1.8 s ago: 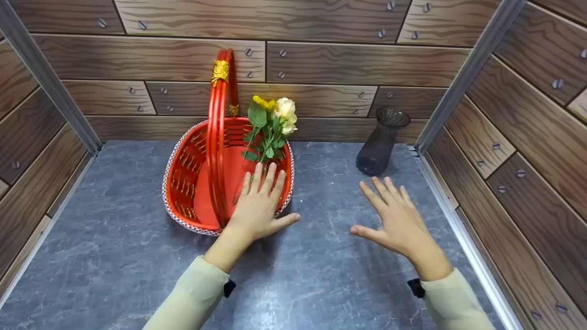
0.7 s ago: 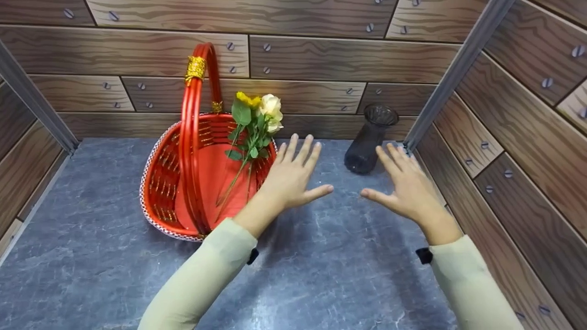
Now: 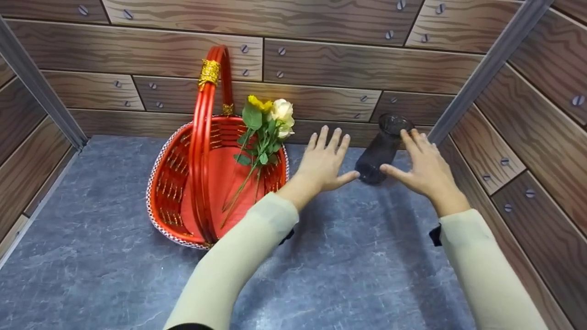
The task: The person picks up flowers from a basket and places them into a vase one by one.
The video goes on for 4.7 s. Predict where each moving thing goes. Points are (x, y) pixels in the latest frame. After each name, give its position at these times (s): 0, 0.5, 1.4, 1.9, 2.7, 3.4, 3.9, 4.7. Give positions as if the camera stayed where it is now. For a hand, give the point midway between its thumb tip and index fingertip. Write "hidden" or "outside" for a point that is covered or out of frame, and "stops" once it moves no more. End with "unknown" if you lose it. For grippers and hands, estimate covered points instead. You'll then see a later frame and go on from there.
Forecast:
dark ribbed glass vase: (382, 149) (382, 149) (382, 149) (382, 149) (382, 154) (377, 160) (372, 160) (356, 171)
left hand: (361, 160) (371, 157) (391, 148) (389, 144) (386, 140) (384, 144) (378, 143) (365, 153)
right hand: (398, 154) (399, 144) (407, 135) (408, 135) (401, 144) (396, 153) (391, 155) (378, 166)

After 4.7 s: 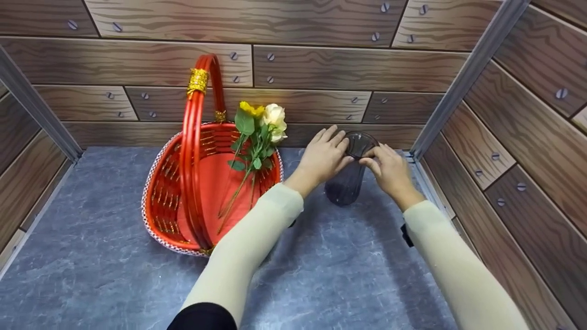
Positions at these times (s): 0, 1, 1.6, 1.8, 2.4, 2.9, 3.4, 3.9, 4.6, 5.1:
dark ribbed glass vase: (349, 171) (342, 176) (341, 176) (340, 176) (333, 183) (326, 187) stops
left hand: (357, 154) (352, 154) (351, 153) (350, 153) (342, 159) unknown
right hand: (371, 166) (362, 168) (365, 153) (363, 155) (354, 161) (349, 166) stops

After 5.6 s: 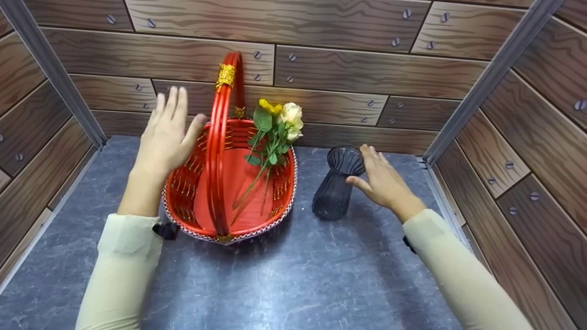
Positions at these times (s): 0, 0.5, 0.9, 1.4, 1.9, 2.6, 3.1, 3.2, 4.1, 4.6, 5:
left hand: (206, 108) (210, 154) (211, 171) (208, 178) stops

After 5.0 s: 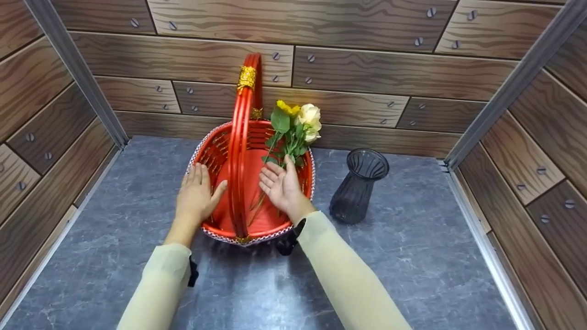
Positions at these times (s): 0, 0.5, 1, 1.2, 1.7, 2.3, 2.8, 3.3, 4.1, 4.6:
yellow sunflower with leafy stem: (282, 124) (282, 124) (282, 124) (282, 122) (276, 129) (268, 137) (292, 126) (329, 113) (375, 104) (405, 93)
right hand: (285, 165) (287, 163) (281, 164) (280, 164) (272, 164) (268, 166) (290, 159) (320, 151) (356, 143) (378, 134)

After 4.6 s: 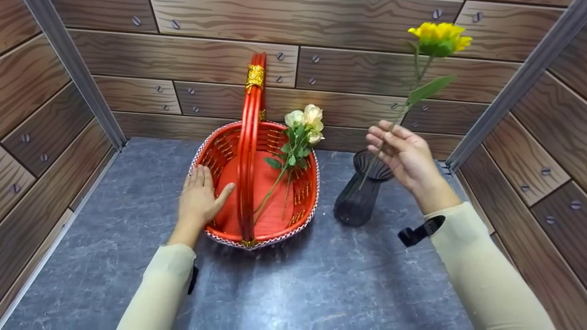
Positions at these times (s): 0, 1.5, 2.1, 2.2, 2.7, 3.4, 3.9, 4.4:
yellow sunflower with leafy stem: (414, 93) (428, 90) (413, 95) (409, 97) (394, 105) (393, 107) (380, 108) (366, 144)
right hand: (387, 135) (400, 131) (392, 136) (390, 138) (382, 147) (382, 153) (375, 160) (382, 158)

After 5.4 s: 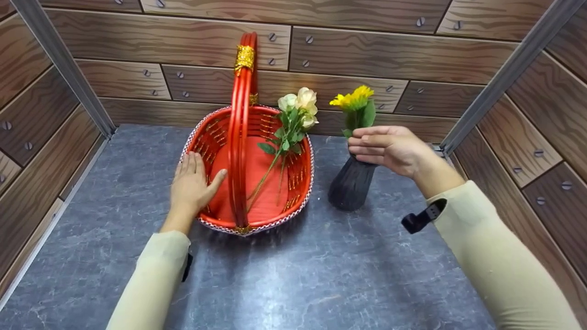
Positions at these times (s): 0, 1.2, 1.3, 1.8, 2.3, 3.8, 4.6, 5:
right hand: (363, 141) (313, 153) (311, 154) (301, 160) (285, 166) (282, 174) stops

